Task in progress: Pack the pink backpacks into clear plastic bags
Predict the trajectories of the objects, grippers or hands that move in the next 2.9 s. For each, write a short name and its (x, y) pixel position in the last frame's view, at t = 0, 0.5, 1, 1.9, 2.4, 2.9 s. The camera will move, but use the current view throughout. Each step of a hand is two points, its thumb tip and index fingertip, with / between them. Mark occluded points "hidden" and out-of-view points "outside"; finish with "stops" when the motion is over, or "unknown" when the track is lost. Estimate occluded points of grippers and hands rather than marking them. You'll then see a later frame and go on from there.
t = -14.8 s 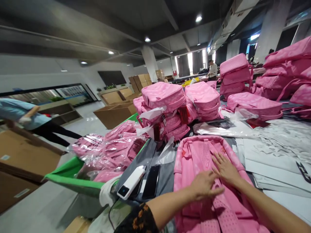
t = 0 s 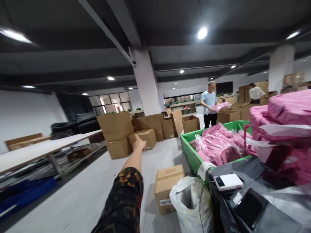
left hand: (145, 143)/(134, 136) (192, 182)/(195, 180) unknown

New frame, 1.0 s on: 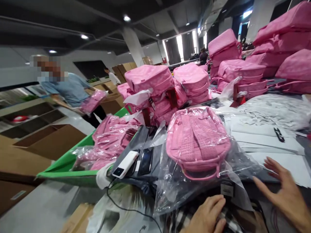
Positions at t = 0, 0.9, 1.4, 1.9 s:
dark hang tag with barcode label: (227, 192) (236, 209) (238, 204) (240, 201)
left hand: (226, 226)/(227, 199) (233, 195)/(230, 195) unknown

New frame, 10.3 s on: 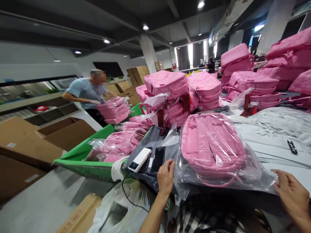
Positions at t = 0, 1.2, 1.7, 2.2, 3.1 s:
clear plastic bag: (215, 157) (210, 150) (213, 148) (212, 149) (211, 146)
strip of clear tape: hidden hidden outside outside (218, 159)
left hand: (177, 162)/(176, 163) (213, 163)/(203, 166) (216, 162)/(202, 164) (214, 162)/(204, 164) (211, 163)/(208, 166)
right hand: (275, 169)/(272, 169) outside outside unknown

